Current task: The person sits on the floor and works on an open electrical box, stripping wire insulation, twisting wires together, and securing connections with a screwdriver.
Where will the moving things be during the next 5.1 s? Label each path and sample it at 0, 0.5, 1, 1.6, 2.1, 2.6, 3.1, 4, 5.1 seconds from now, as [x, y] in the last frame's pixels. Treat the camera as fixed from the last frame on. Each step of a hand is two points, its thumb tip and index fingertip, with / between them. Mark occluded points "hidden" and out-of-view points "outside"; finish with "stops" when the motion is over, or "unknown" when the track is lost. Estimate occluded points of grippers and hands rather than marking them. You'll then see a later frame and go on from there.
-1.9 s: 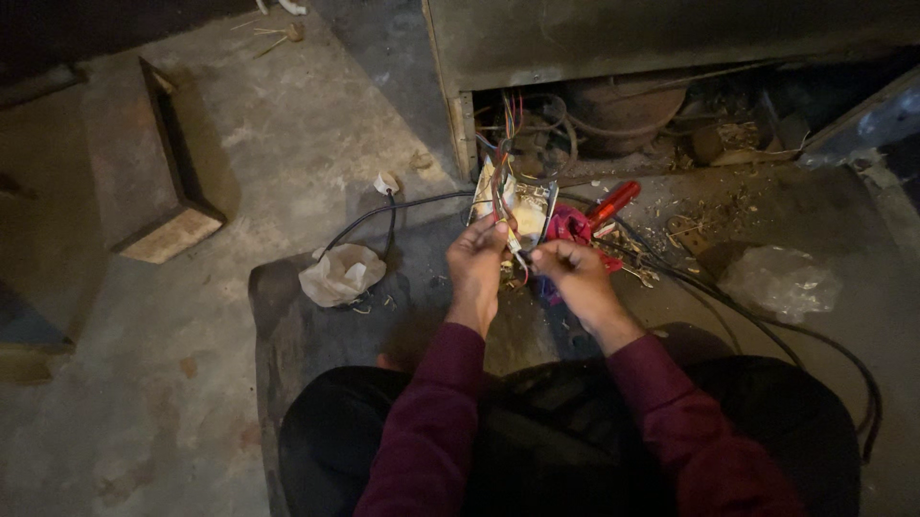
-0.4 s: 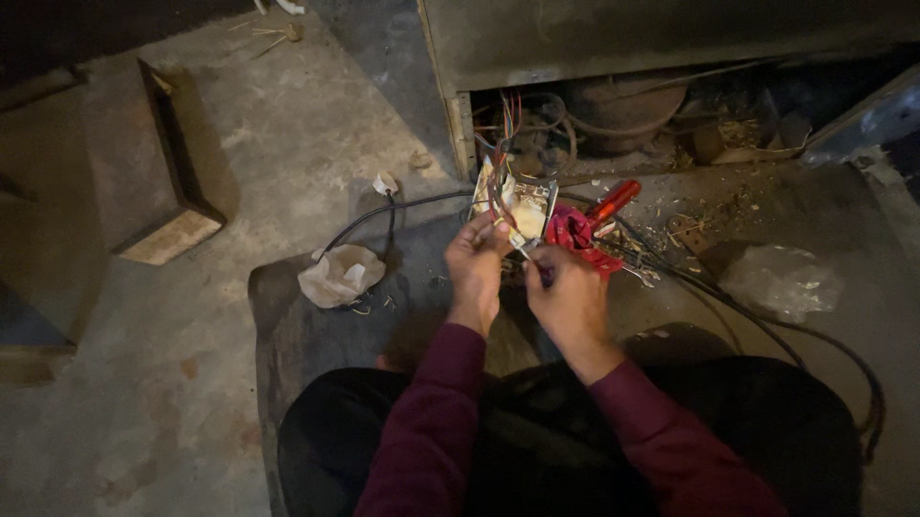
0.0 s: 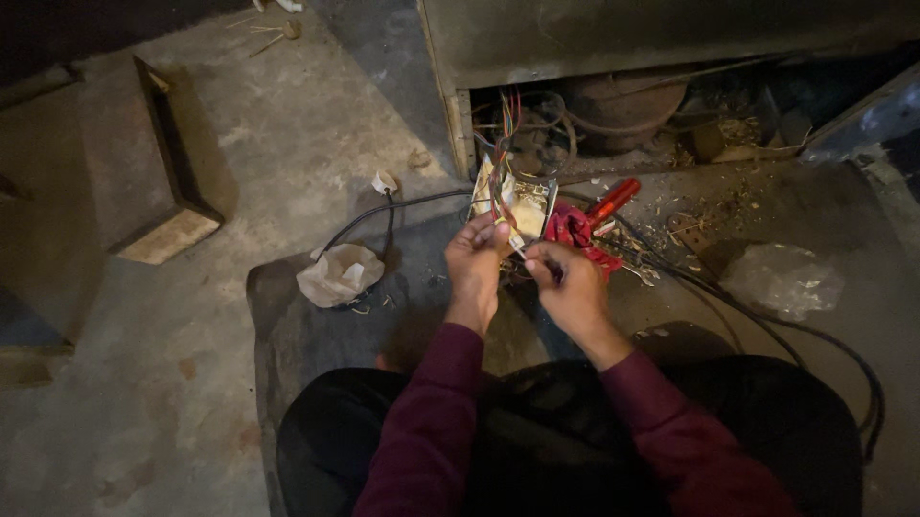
pink patterned cloth: [575, 233] [575, 233] [575, 233] [575, 233] [575, 233] [575, 233] [565, 253] [636, 232] [620, 230]
left hand: [505, 227]/[499, 214] [505, 224]/[497, 214] [528, 232]/[517, 215] [522, 232]/[509, 214] [523, 229]/[507, 214] [524, 236]/[517, 212] [498, 230]/[493, 210] [470, 274]/[470, 259] [456, 189]/[451, 187]
right hand: [529, 262]/[530, 251] [534, 257]/[537, 249] [547, 247]/[556, 249] [545, 251]/[542, 250] [542, 258]/[547, 250] [529, 261]/[531, 251] [565, 233]/[568, 219] [624, 247]/[635, 241] [584, 263]/[604, 247]

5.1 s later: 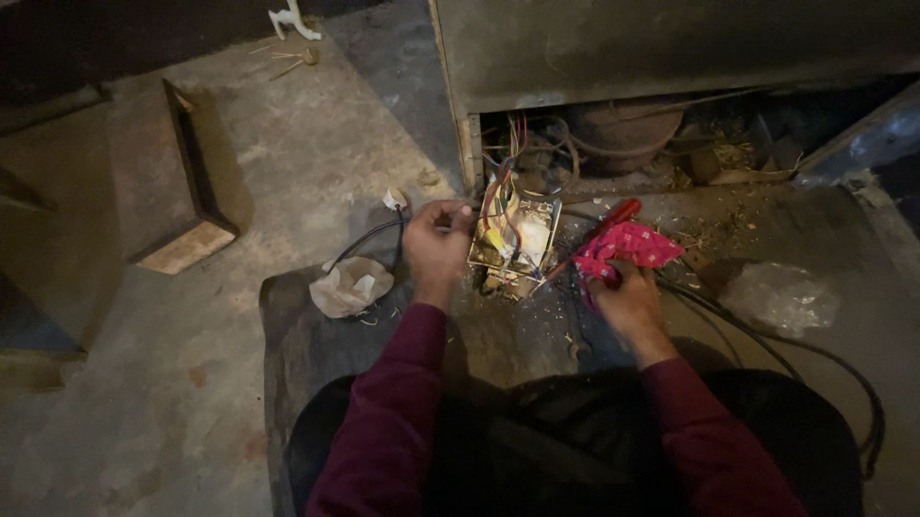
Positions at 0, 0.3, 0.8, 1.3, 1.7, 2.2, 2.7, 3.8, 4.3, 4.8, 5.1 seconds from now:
small blue-handled tool: [586, 293] [586, 293] [585, 288] [563, 272] [562, 276] [564, 268] [570, 266] [560, 269] [557, 279] [546, 292] [545, 290]
left hand: [466, 208]/[461, 206] [470, 208]/[467, 207] [496, 217]/[493, 209] [510, 234]/[512, 226] [511, 239]/[510, 233] [499, 258]/[496, 245] [496, 293]/[512, 274] [503, 290]/[513, 277] [503, 295]/[512, 278] [507, 296]/[510, 272] [510, 291]/[513, 272]
right hand: [590, 282]/[610, 266] [589, 284]/[606, 266] [590, 281]/[617, 249] [561, 275]/[563, 258] [558, 282]/[559, 262] [567, 276]/[563, 261] [580, 265]/[575, 254] [563, 273]/[564, 265] [554, 280]/[557, 274] [540, 305]/[543, 272] [540, 306]/[544, 271]

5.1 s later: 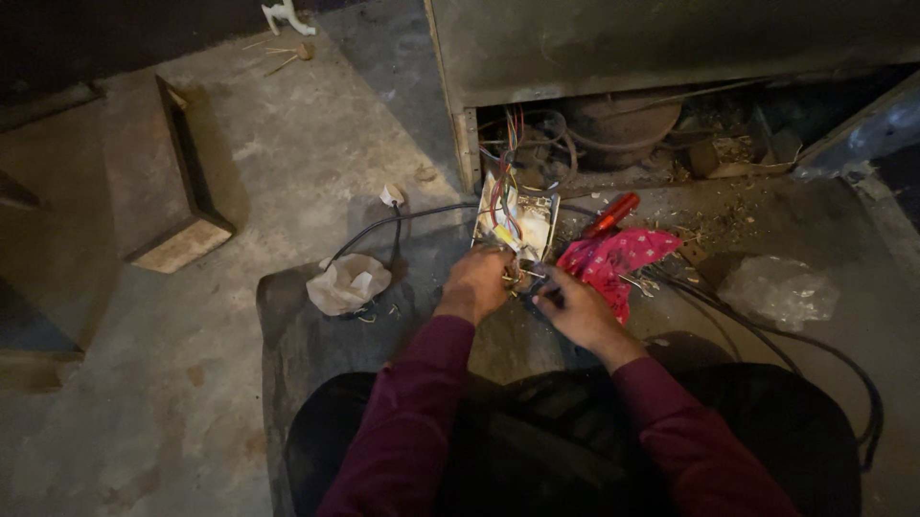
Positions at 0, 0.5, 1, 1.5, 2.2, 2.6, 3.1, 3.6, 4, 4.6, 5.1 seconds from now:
left hand: [507, 286]/[510, 268] [526, 291]/[526, 281] [515, 290]/[521, 277] [511, 293]/[518, 278] [517, 298]/[521, 282] [520, 294]/[523, 282] [516, 296]/[524, 285] [508, 297]/[522, 287] [522, 301]/[525, 288] [502, 276]/[513, 260] [495, 268]/[476, 237]
right hand: [538, 301]/[541, 266] [542, 287]/[555, 270] [542, 287]/[550, 272] [539, 295]/[548, 268] [539, 292]/[549, 277] [543, 289]/[555, 277] [545, 291]/[550, 282] [541, 294]/[547, 282] [538, 297]/[552, 282] stops

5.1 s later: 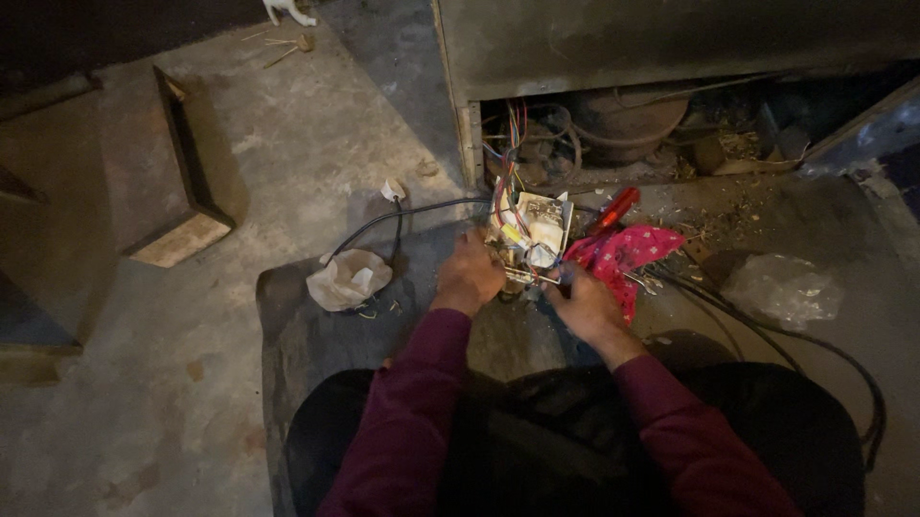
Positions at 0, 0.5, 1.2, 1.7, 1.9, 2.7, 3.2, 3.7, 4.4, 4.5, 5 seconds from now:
small blue-handled tool: [553, 283] [555, 281] [554, 282] [556, 283] [555, 281] [556, 282] [557, 282] [558, 283] [564, 264] [567, 269] [527, 252]
left hand: [498, 263]/[478, 232] [497, 262]/[478, 244] [497, 257]/[501, 246] [500, 253]/[508, 246] [488, 234]/[492, 230] [490, 223]/[489, 221] [469, 211]/[468, 209] [477, 210]/[474, 206] [503, 231]/[511, 199] [505, 232]/[511, 206] [500, 204]/[505, 213]
right hand: [546, 288]/[557, 281] [545, 283]/[560, 275] [546, 284]/[560, 278] [547, 284]/[560, 279] [547, 286]/[558, 278] [546, 285]/[557, 279] [547, 286]/[559, 280] [557, 294]/[562, 270] [574, 265]/[575, 250] [575, 260]/[571, 243] [519, 246]/[510, 215]

